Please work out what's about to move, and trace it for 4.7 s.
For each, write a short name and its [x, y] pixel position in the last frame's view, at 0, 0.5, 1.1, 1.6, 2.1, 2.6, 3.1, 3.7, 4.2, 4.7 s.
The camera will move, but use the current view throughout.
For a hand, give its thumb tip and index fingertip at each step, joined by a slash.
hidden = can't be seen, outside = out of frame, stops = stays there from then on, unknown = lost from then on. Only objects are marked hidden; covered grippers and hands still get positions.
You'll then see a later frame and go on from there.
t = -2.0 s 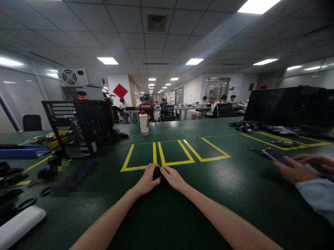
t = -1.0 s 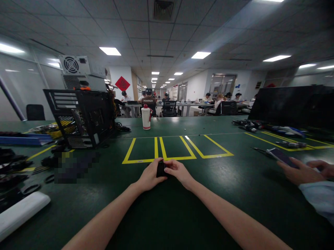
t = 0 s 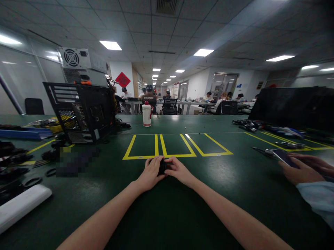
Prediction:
right hand: [166, 172]/[166, 162] [166, 171]/[166, 162] [166, 170]/[166, 162] [166, 171]/[166, 162] [166, 166]/[165, 161] [166, 165]/[165, 161] [166, 166]/[166, 163] [166, 166]/[165, 162] [166, 167]/[165, 162] [166, 170]/[165, 162]

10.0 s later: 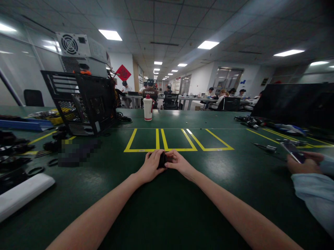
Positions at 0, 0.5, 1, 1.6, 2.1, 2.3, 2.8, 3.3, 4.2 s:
right hand: [166, 165]/[167, 156] [167, 165]/[167, 155] [167, 165]/[166, 155] [167, 163]/[166, 155] [167, 166]/[167, 155] [168, 158]/[166, 155] [167, 166]/[166, 155] [166, 161]/[165, 154] [166, 164]/[166, 156]

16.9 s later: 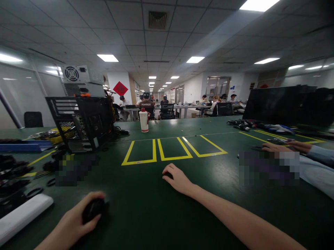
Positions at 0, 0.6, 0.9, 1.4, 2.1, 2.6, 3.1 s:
black round plastic part: [94, 210] [159, 165] [160, 167] stops
left hand: [109, 207]/[112, 192] [162, 171]/[161, 157] [164, 173]/[162, 158] [164, 176]/[162, 160] stops
right hand: [165, 176]/[163, 174] [162, 164]/[161, 161] [163, 169]/[161, 162] stops

